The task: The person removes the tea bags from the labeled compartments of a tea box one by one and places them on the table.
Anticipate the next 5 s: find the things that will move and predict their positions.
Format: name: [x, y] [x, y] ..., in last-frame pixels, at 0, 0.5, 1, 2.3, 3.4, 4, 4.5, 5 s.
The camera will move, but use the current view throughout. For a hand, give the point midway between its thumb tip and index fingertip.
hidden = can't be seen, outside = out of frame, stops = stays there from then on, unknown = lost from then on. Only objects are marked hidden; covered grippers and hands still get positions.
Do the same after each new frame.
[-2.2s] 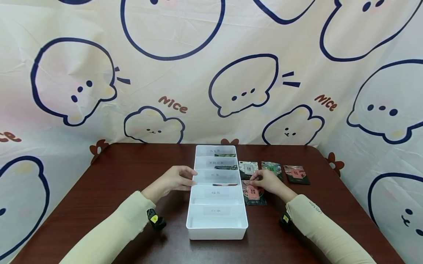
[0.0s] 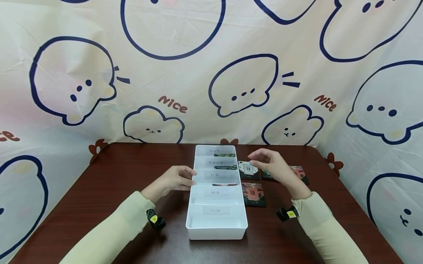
red tea bag: [225, 185] [225, 185] [225, 185] [223, 185] [238, 161] [265, 162] [276, 179] [278, 192]
right hand: [245, 160] [230, 173] [224, 181] [224, 187] [243, 152] [270, 152] [277, 168] [276, 180]

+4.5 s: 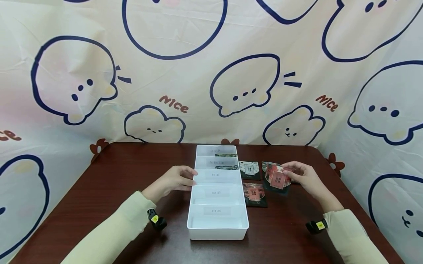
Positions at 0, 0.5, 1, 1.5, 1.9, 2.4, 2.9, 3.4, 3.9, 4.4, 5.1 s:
red tea bag: [278, 180] [280, 192] stops
right hand: [278, 169] [277, 180] [274, 182] [273, 184] [273, 185] [273, 186] [272, 186] [271, 171] [247, 154] [227, 160] [222, 167]

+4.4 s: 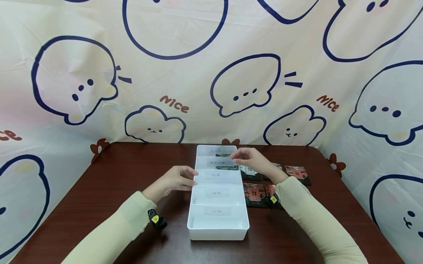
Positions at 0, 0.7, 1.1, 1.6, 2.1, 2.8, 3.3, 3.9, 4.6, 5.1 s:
teal tea bag: [227, 168] [224, 168] [224, 168] [226, 165] [229, 158] [267, 151] [290, 159] [305, 174] [310, 197] [309, 199]
right hand: [228, 160] [223, 167] [223, 167] [224, 165] [230, 149] [267, 139] [289, 146] [301, 162] [299, 182] [297, 187]

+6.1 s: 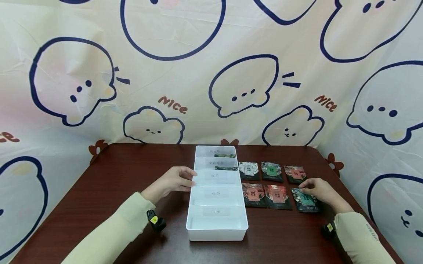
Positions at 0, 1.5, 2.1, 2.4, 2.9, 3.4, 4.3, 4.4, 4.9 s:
teal tea bag: [226, 169] [226, 169] [226, 169] [226, 169] [223, 168] [223, 168] [234, 156] [238, 153] [258, 166]
right hand: [295, 190] [276, 147] [228, 156] [225, 162] [224, 167] [225, 170] [236, 147] [240, 144] [260, 154]

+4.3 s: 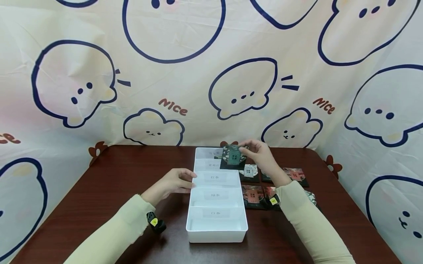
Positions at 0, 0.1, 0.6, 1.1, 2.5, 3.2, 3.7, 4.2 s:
teal tea bag: [233, 157] [237, 154] [257, 167] [267, 188] [259, 226] stops
right hand: [235, 148] [240, 145] [259, 155] [267, 176] [255, 212] [255, 215] [254, 215] [258, 191]

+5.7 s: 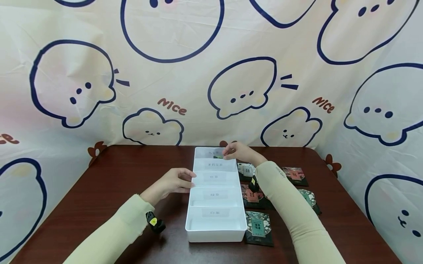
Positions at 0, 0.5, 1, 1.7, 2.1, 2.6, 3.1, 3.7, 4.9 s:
light green tea bag: [221, 157] [220, 157] [222, 157] [224, 155] [224, 153] [230, 142] [250, 154] [273, 185] [287, 228]
right hand: [219, 157] [220, 159] [220, 157] [221, 153] [221, 149] [232, 133] [251, 143] [272, 174] [278, 213]

